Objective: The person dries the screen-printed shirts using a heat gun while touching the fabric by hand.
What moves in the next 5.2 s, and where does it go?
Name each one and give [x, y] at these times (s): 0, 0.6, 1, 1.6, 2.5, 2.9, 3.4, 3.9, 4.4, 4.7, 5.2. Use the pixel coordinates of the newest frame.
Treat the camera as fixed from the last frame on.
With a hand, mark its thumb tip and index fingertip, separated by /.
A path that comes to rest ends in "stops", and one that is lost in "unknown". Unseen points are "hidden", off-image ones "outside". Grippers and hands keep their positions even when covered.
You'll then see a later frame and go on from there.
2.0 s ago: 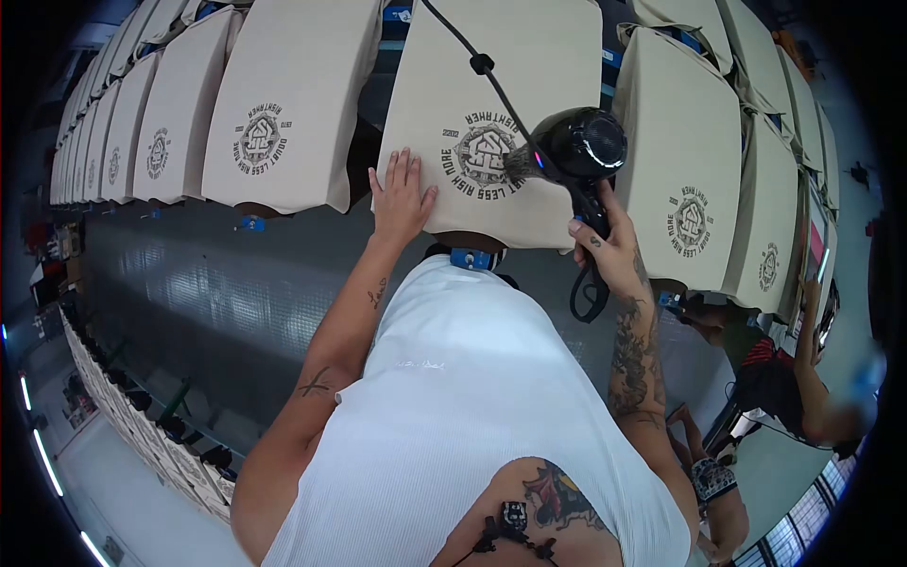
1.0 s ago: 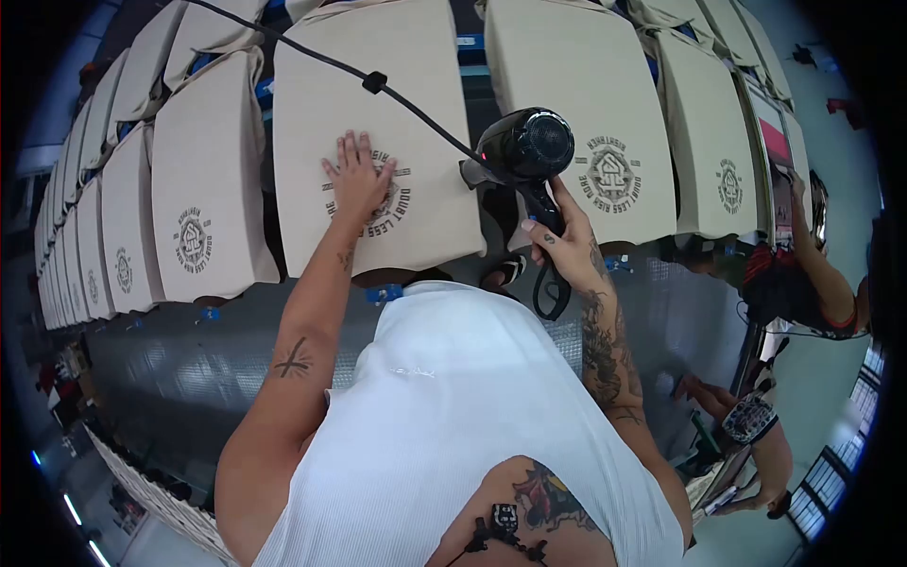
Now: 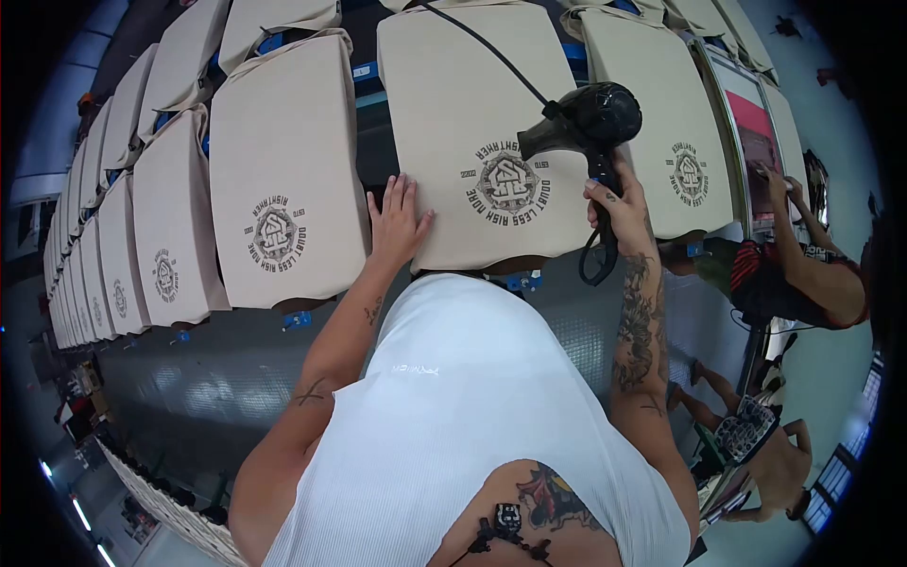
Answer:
black corded hair dryer: [590, 126] [567, 183] [609, 127] [520, 138] [516, 166] [532, 107] [603, 127] [496, 134] [605, 135] [526, 145] [591, 186]
right hand: [587, 184]/[605, 146] [586, 251]/[592, 199] [619, 188]/[625, 141] [551, 201]/[550, 146] [548, 231]/[547, 177] [553, 169]/[558, 119] [612, 185]/[621, 141] [525, 199]/[528, 144] [612, 193]/[622, 151] [550, 210]/[556, 156] [612, 251]/[612, 196]

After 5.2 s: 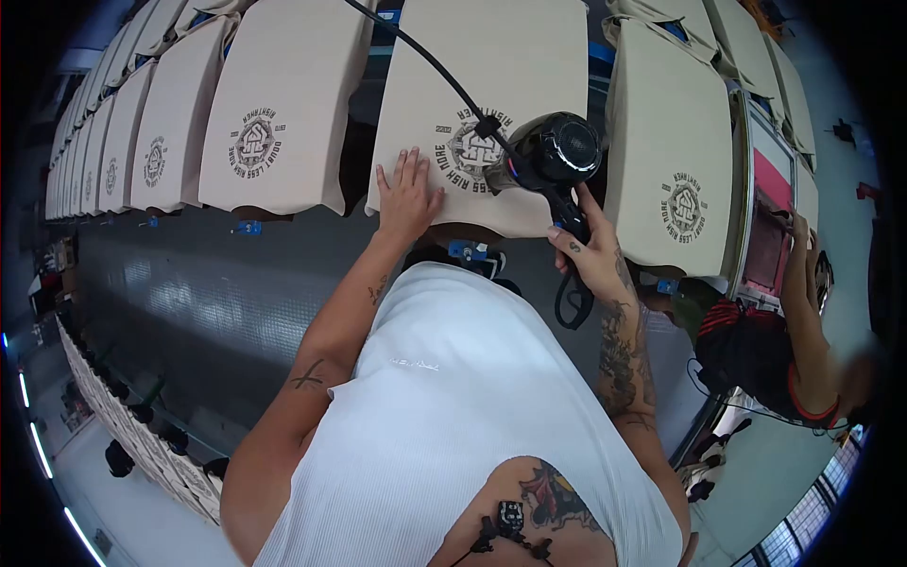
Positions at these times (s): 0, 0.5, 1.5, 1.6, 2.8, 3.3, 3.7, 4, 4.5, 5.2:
black corded hair dryer: [550, 159] [548, 147] [573, 97] [584, 111] [754, 279] [766, 233] [770, 215] [775, 223] [779, 236] [769, 200]
left hand: [438, 191]/[425, 159] [429, 193]/[413, 165] [473, 138]/[465, 106] [492, 135]/[481, 101] [556, 156]/[532, 126] [668, 324]/[752, 323] [708, 320]/[758, 295] [732, 344]/[777, 320] [757, 407]/[796, 363] [708, 362]/[768, 323]
right hand: [551, 231]/[574, 179] [551, 218]/[574, 169] [561, 156]/[589, 124] [573, 169]/[601, 137] [736, 307]/[748, 293] [754, 262]/[762, 247] [762, 247]/[769, 231] [766, 256]/[772, 237] [770, 269]/[776, 248] [761, 237]/[765, 215]

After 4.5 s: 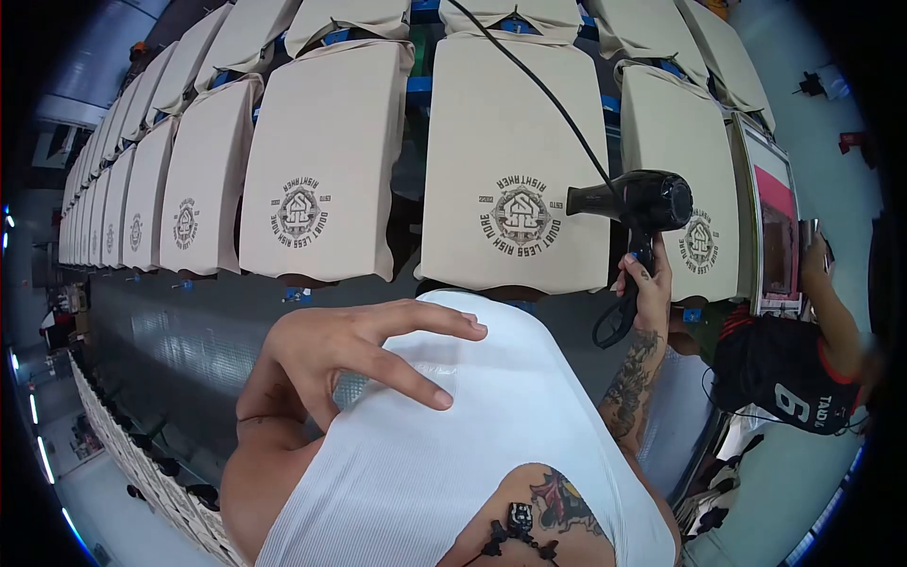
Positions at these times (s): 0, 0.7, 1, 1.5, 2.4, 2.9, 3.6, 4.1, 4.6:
black corded hair dryer: [642, 204] [586, 159] [600, 172] [638, 200] [617, 185] [624, 190] [571, 205] [632, 174] [582, 184]
left hand: [352, 450]/[444, 406] [283, 370]/[367, 332] [290, 379]/[346, 344] [282, 443]/[288, 443] [289, 414]/[385, 356] [315, 388]/[396, 317] [274, 421]/[362, 379] [304, 387]/[360, 347] [317, 368]/[360, 331]
right hand: [627, 255]/[649, 223] [573, 213]/[593, 182] [584, 228]/[604, 195] [621, 255]/[645, 221] [600, 241]/[623, 206] [606, 243]/[630, 210] [566, 271]/[590, 225] [614, 229]/[645, 194] [569, 247]/[594, 204]

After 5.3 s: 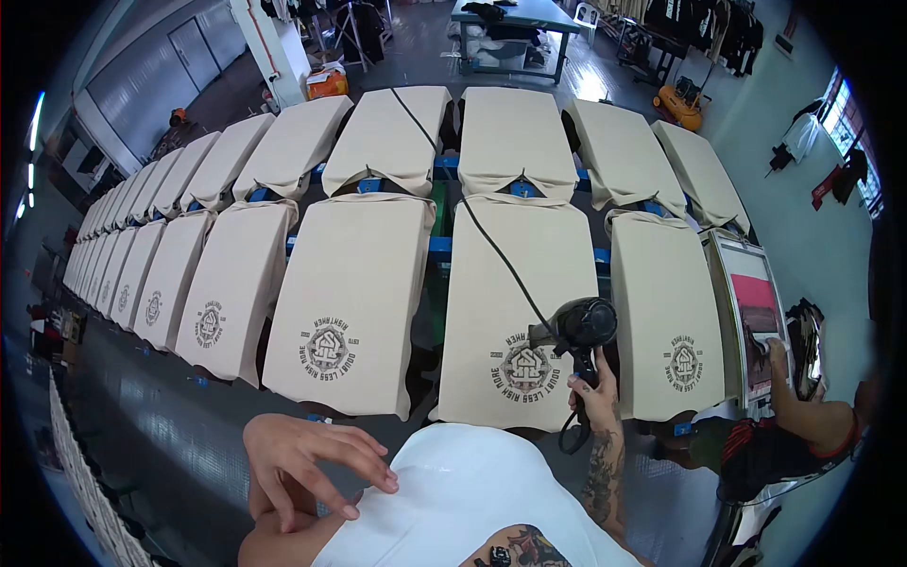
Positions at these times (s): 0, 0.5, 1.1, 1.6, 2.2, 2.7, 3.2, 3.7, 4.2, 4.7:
black corded hair dryer: [580, 329] [601, 335] [561, 358] [619, 382] [559, 372] [591, 322] [529, 347] [627, 356] [575, 314] [562, 369]
left hand: [300, 537]/[356, 519] [275, 528]/[319, 522] [392, 473]/[405, 467] [427, 471]/[430, 472] [453, 455]/[447, 456] [425, 437]/[431, 429] [475, 379]/[464, 355] [478, 395]/[461, 373] [476, 404]/[468, 384] [478, 382]/[471, 361]
right hand: [571, 380]/[594, 342] [590, 381]/[612, 345] [557, 410]/[579, 368] [607, 430]/[625, 394] [559, 424]/[576, 384] [582, 369]/[603, 336] [536, 397]/[551, 360] [624, 402]/[622, 385] [574, 362]/[577, 348] [565, 418]/[572, 394]

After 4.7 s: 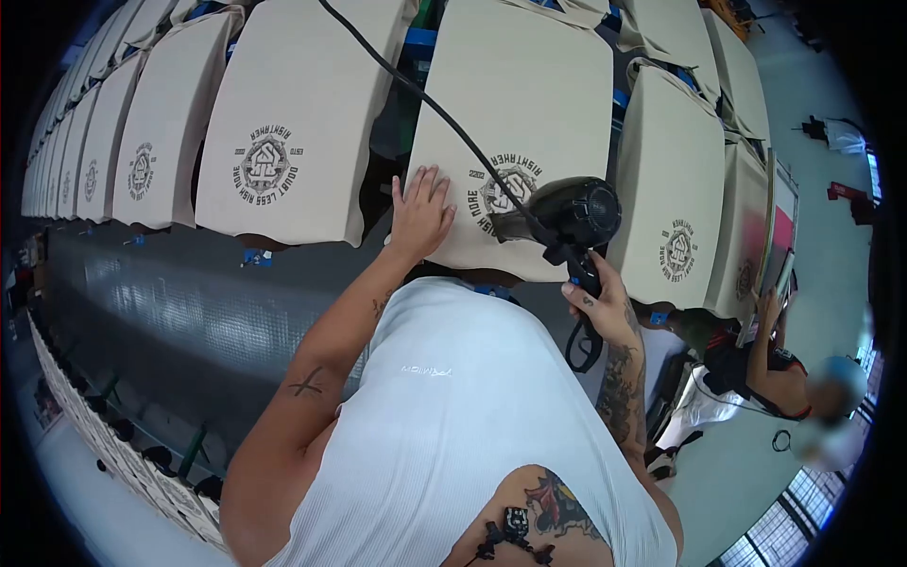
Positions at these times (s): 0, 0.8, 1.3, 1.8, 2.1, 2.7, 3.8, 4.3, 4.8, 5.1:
black corded hair dryer: [568, 217] [542, 153] [637, 196] [716, 300] [737, 318] [753, 257] [743, 289] [736, 245] [758, 259] [738, 251]
left hand: [451, 207]/[445, 179] [447, 194]/[438, 163] [536, 188]/[522, 154] [558, 195]/[542, 162] [611, 257]/[614, 228] [648, 245]/[654, 221] unknown
right hand: [563, 284]/[573, 252] [533, 223]/[540, 195] [621, 254]/[624, 229] [697, 338]/[699, 318] [719, 342]/[720, 332] [740, 284]/[737, 277] [738, 324]/[732, 307] [730, 283]/[724, 269] [748, 288]/[745, 279] [730, 288]/[726, 276]

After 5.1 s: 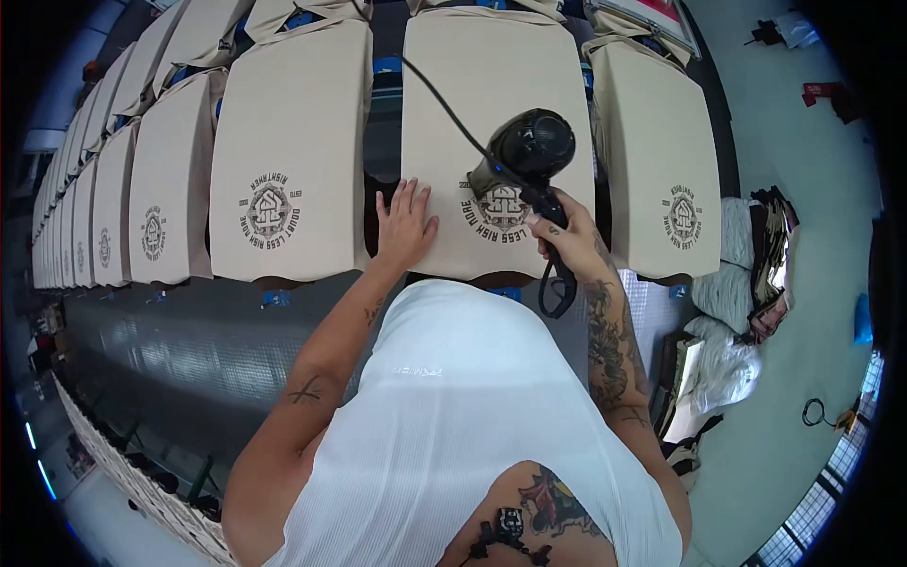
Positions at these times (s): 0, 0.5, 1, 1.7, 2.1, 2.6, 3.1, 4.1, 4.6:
black corded hair dryer: [527, 156] [611, 195] [552, 209] [573, 143] [561, 148] [553, 140] [600, 169] [601, 202] [663, 219]
left hand: [432, 219]/[426, 188] [460, 252]/[448, 225] [453, 254]/[439, 228] [428, 230]/[422, 201] [431, 231]/[426, 202] [429, 237]/[424, 208] [440, 234]/[437, 205] [481, 216]/[478, 182] unknown
right hand: [527, 219]/[530, 204] [606, 255]/[605, 232] [559, 275]/[556, 251] [569, 195]/[574, 191] [556, 205]/[559, 197] [544, 195]/[548, 187] [587, 223]/[591, 215] [588, 258]/[593, 247] [655, 271]/[653, 257]

